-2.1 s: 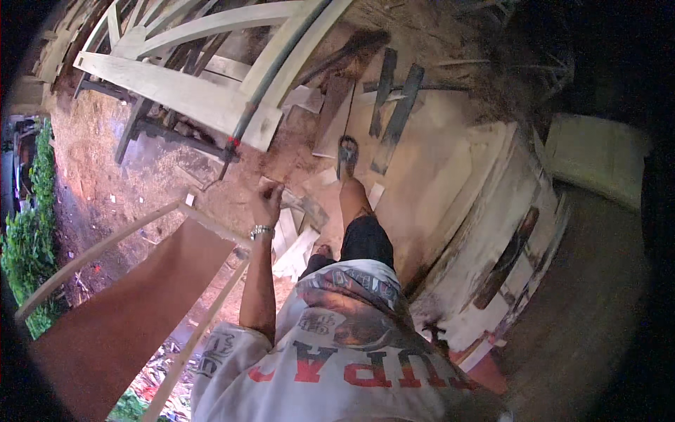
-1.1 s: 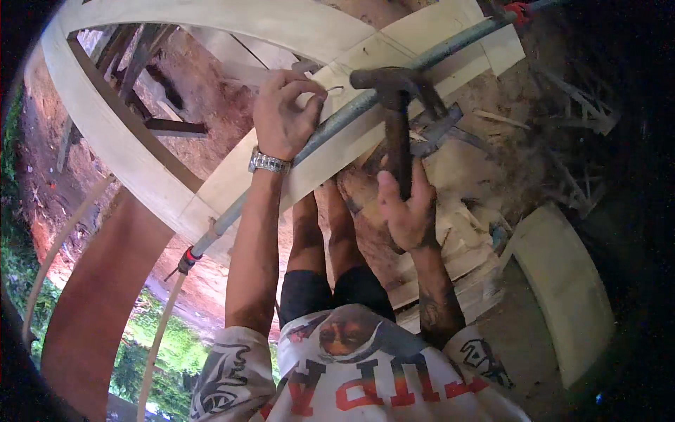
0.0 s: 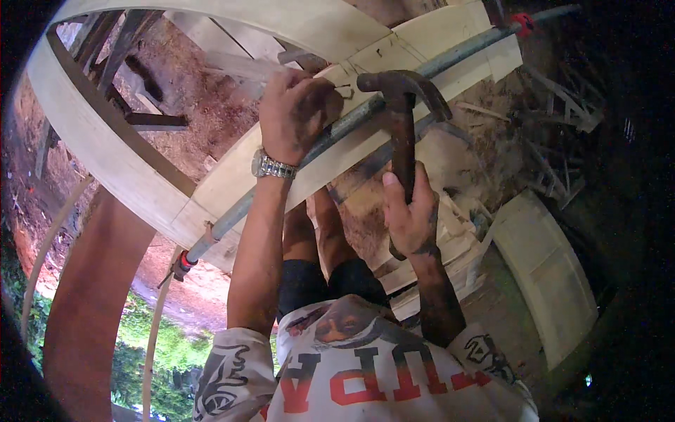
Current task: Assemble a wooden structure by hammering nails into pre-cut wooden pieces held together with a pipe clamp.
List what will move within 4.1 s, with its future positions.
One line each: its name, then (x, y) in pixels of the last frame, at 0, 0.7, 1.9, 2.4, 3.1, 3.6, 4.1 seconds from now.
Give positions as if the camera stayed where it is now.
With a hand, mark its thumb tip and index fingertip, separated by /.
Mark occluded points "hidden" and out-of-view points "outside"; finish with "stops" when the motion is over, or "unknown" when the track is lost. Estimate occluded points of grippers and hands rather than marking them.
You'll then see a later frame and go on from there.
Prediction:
claw hammer: (403, 137) (374, 134) (419, 140) (395, 127) (406, 152) (383, 132) (424, 161)
left hand: (316, 102)/(323, 81) (320, 102)/(325, 83) (319, 100)/(321, 81) (320, 100)/(323, 83) (322, 92)/(317, 84) (320, 93)/(315, 81) (338, 92)/(330, 71)
right hand: (389, 173)/(392, 169) (376, 173)/(387, 159) (386, 174)/(396, 164) (378, 168)/(391, 157) (377, 177)/(393, 165) (371, 168)/(386, 154) (407, 190)/(411, 185)

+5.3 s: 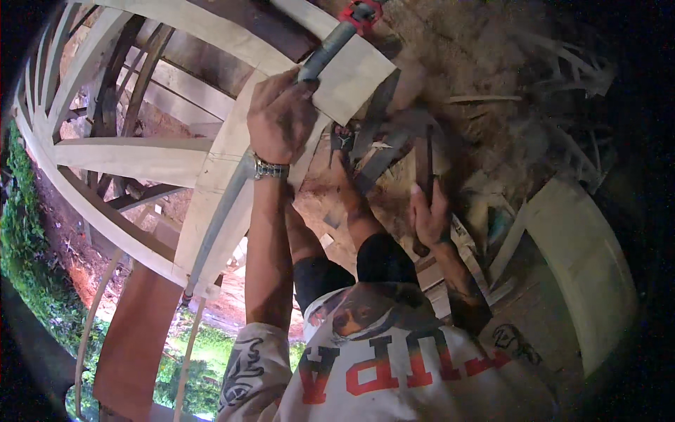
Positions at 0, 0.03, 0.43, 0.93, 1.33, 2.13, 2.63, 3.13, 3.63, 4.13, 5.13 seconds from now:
claw hammer: (424, 164) (419, 163) (381, 136) (409, 145) (506, 237) (496, 273) (355, 124) (423, 154) (387, 143) (305, 141) (166, 154)
left hand: (301, 97)/(306, 83) (300, 97)/(305, 83) (301, 96)/(307, 81) (306, 97)/(311, 84) (288, 89)/(290, 76) (276, 83)/(276, 74) (270, 92)/(273, 81) (278, 84)/(280, 73) (273, 91)/(275, 80) (285, 77)/(278, 61) (200, 307)/(199, 292)
right hand: (414, 186)/(416, 193) (412, 187)/(415, 195) (380, 181)/(393, 153) (372, 196)/(392, 155) (390, 205)/(393, 187) (370, 173)/(379, 156) (358, 157)/(368, 146) (380, 175)/(385, 163) (365, 162)/(381, 137) (368, 165)/(378, 155) (171, 171)/(164, 159)

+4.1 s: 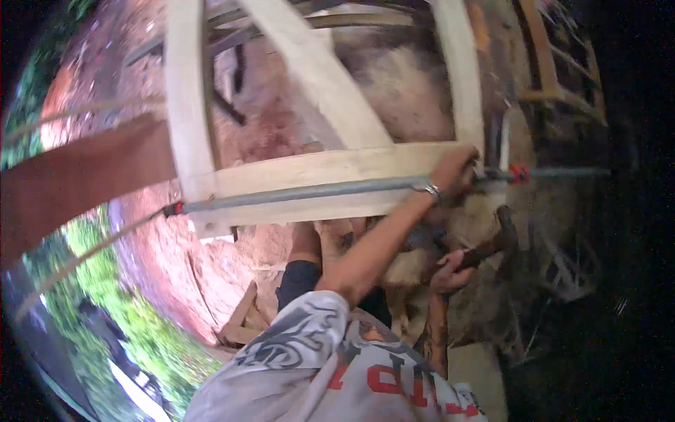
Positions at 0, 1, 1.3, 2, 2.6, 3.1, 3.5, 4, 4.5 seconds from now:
claw hammer: (441, 204) (353, 102) (367, 109) stops
long pipe clamp with red jaws: (364, 187) (364, 187) (368, 208) (364, 212) (362, 219) (375, 219) (363, 198) (375, 199) (385, 199)
left hand: (468, 165)/(474, 154) (164, 226)/(174, 212) (168, 221)/(184, 203) (170, 205)/(184, 209) (181, 187)/(196, 205) (201, 223)/(201, 224) (182, 194)/(188, 199) (189, 196)/(200, 198) (167, 215)/(174, 221)
right hand: (460, 249)/(460, 247) (348, 118)/(358, 106) (285, 166)/(293, 160) (281, 168)/(290, 161) (281, 169)/(290, 161) (280, 168)/(293, 162) (274, 167)/(284, 156) (407, 201)/(406, 200) (470, 177)/(454, 174)

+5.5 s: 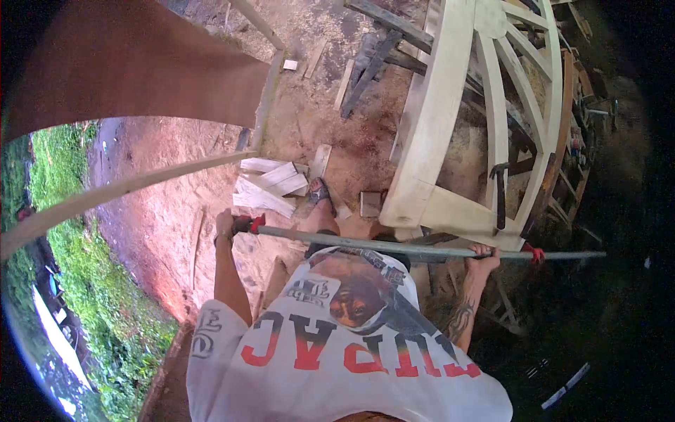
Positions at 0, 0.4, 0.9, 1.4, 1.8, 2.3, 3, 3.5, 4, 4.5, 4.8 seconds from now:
long pipe clamp with red jaws: (417, 250) (391, 199) (407, 63) (444, 4) (464, 0) (486, 13) (490, 25) (481, 30) (491, 24) stops
left hand: (229, 205)/(231, 214) (191, 194)/(199, 201) (201, 49)/(205, 54) outside outside outside outside outside outside (487, 22)/(481, 22) (487, 32)/(482, 27)
right hand: (500, 245)/(489, 248) (483, 187)/(473, 190) (489, 87)/(485, 88) (474, 9)/(469, 7) outside (520, 35)/(518, 35) (514, 37)/(511, 39) (474, 6)/(471, 11) outside outside outside

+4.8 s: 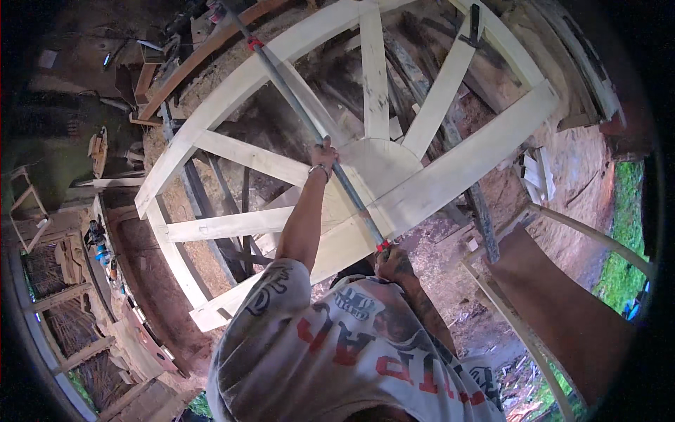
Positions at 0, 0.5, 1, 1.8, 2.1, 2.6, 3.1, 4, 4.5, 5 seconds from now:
long pipe clamp with red jaws: (314, 135) (319, 149) (321, 159) (321, 157) (323, 158) (326, 160) (324, 154) (340, 128) (342, 130) (344, 138)
left hand: (327, 134)/(328, 144) (329, 153)/(312, 153) (370, 241)/(369, 241) (383, 234)/(365, 226) (379, 231)/(366, 227) (380, 230)/(364, 226) (382, 229)/(368, 225) (355, 139)/(353, 144) (362, 138)/(361, 142) (349, 138)/(353, 135)
right hand: (382, 253)/(386, 250) (377, 258)/(384, 252) (376, 260)/(387, 252) (392, 257)/(400, 250) (382, 274)/(378, 272) (404, 271)/(407, 264) (398, 268)/(409, 262) (404, 260)/(407, 259) (410, 252)/(410, 244) (411, 251)/(412, 246)

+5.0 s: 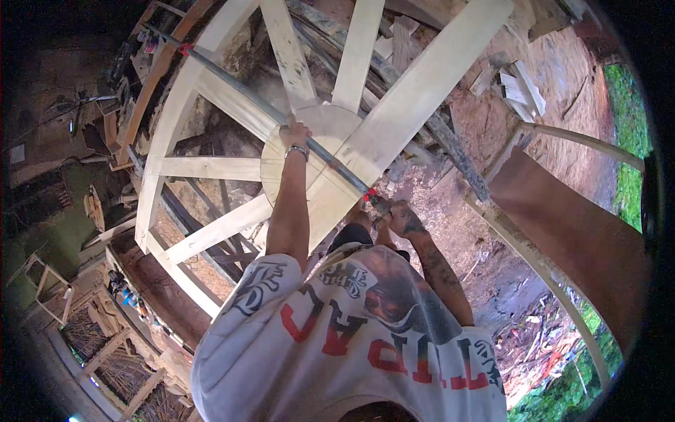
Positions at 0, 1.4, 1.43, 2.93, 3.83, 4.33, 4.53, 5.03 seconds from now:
left hand: (289, 115)/(292, 110) (371, 179)/(362, 183) (371, 178)/(361, 182) (391, 193)/(388, 194) (389, 197)/(386, 198) (388, 200)/(386, 200) (381, 202)/(380, 202) (381, 207)/(379, 205)
right hand: (385, 210)/(386, 205) (408, 208)/(402, 210) (407, 206)/(402, 208) (416, 209)/(408, 210) (412, 211)/(405, 212) (415, 200)/(406, 207) (404, 203)/(398, 206) (394, 213)/(393, 210)

